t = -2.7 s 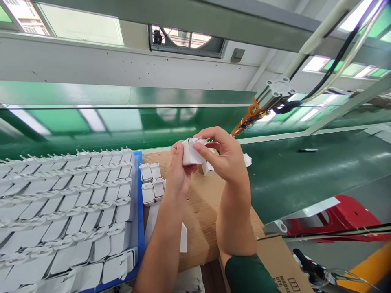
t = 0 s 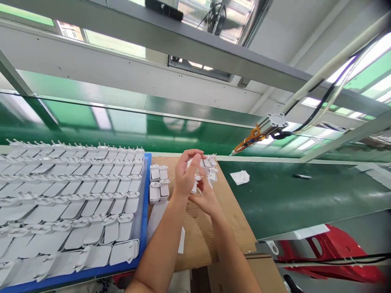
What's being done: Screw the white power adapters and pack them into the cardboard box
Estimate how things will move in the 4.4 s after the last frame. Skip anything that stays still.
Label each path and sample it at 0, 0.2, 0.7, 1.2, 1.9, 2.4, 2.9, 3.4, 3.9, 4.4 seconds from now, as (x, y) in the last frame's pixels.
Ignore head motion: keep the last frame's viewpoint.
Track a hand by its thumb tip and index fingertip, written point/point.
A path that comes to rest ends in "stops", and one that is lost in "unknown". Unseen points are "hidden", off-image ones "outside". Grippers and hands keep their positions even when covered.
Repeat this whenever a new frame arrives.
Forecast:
white power adapter: (195, 184) (208, 169) (204, 163) (203, 164) (202, 165) (200, 161) (199, 182) (199, 188) (199, 185) (199, 174)
left hand: (198, 153)/(202, 155) (198, 151)/(201, 152) (196, 148)/(201, 160) (205, 156)/(208, 164) (188, 151)/(195, 146) (183, 152)/(186, 140) (179, 150)/(183, 147) (181, 152)/(185, 149) (185, 152)/(185, 150) (186, 153)/(187, 150)
right hand: (184, 191)/(198, 162) (199, 181)/(223, 144) (215, 156)/(208, 148) (211, 150)/(209, 147) (219, 161)/(210, 154) (203, 181)/(210, 146) (198, 183)/(198, 169) (196, 192)/(212, 179) (196, 191)/(215, 178) (194, 180)/(218, 170)

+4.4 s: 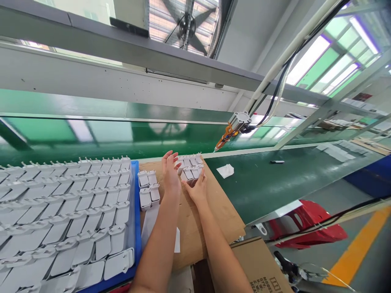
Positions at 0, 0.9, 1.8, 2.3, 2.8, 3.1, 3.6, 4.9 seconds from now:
white power adapter: (155, 194) (165, 186) (191, 264) outside outside outside (187, 272) hidden
white power adapter: (152, 177) (152, 177) (152, 177) (152, 177) (152, 177) (152, 177) (152, 177) (166, 189)
left hand: (172, 156)/(173, 153) (195, 158)/(197, 158) (175, 238)/(180, 217) outside/(179, 259) outside/(173, 276) outside/(179, 273) (179, 265)/(177, 242) (174, 256)/(178, 238)
right hand: (184, 181)/(205, 168) (166, 190)/(168, 188) (205, 287)/(212, 224) outside outside outside (188, 286)/(196, 233) (161, 200)/(170, 173)

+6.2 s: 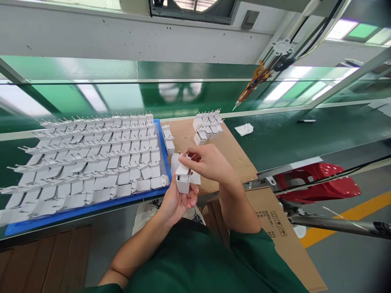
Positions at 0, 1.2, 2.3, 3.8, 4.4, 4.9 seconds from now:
white power adapter: (184, 176) (195, 152) (193, 142) stops
left hand: (177, 170)/(194, 175) (190, 169)/(182, 160) (193, 180)/(191, 166) (194, 181)/(190, 166) (196, 182)/(191, 166) (196, 183)/(194, 167)
right hand: (180, 158)/(187, 165) (195, 157)/(211, 140) (172, 142)/(172, 140) (165, 130)/(165, 127) (165, 132)/(167, 129) (168, 130)/(167, 121)

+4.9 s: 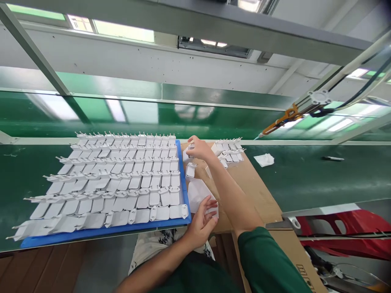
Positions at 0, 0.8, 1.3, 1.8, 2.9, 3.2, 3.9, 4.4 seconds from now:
white power adapter: (188, 152) (220, 199) (215, 205) (208, 196) (217, 204) (219, 206) stops
orange pneumatic tool with nozzle: (290, 116) (290, 116) (290, 116) (290, 116) hidden outside outside outside
left hand: (216, 217)/(213, 197) (217, 208)/(217, 189) (210, 211)/(206, 197) (218, 212)/(201, 182) (221, 214)/(218, 193) (223, 215)/(221, 193) (228, 216)/(225, 193) (227, 216)/(225, 193)
right hand: (189, 153)/(188, 143) (239, 212)/(231, 186) (219, 206)/(223, 188) (271, 137)/(291, 127) outside/(354, 226) (381, 275)/(332, 210) (373, 264)/(327, 205) (369, 263)/(327, 205)

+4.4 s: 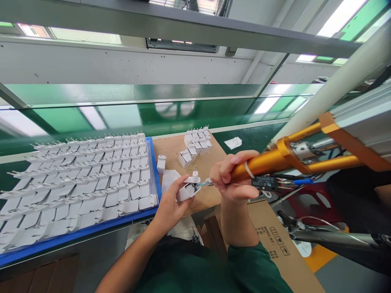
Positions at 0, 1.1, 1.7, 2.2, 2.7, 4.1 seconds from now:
orange pneumatic tool with nozzle: (281, 157) (285, 161) (285, 161) (285, 161) (284, 161) (273, 145)
left hand: (192, 196)/(189, 177) (200, 195)/(189, 178) (201, 196)/(188, 175) (201, 196)/(189, 175) (200, 195)/(188, 175) (190, 205)/(177, 181)
right hand: (252, 197)/(236, 163) (260, 219)/(231, 169) (258, 215)/(232, 171) (258, 213)/(230, 172) (255, 209)/(230, 170) (262, 170)/(241, 147)

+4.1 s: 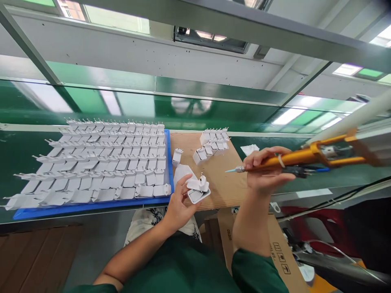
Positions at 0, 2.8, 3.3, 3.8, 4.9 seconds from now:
white power adapter: (198, 190) (174, 192) (174, 192) (183, 196) (180, 206)
orange pneumatic tool with nozzle: (309, 155) (265, 102) stops
left hand: (203, 200)/(192, 176) (179, 201)/(166, 175) (180, 200)/(166, 173) unknown

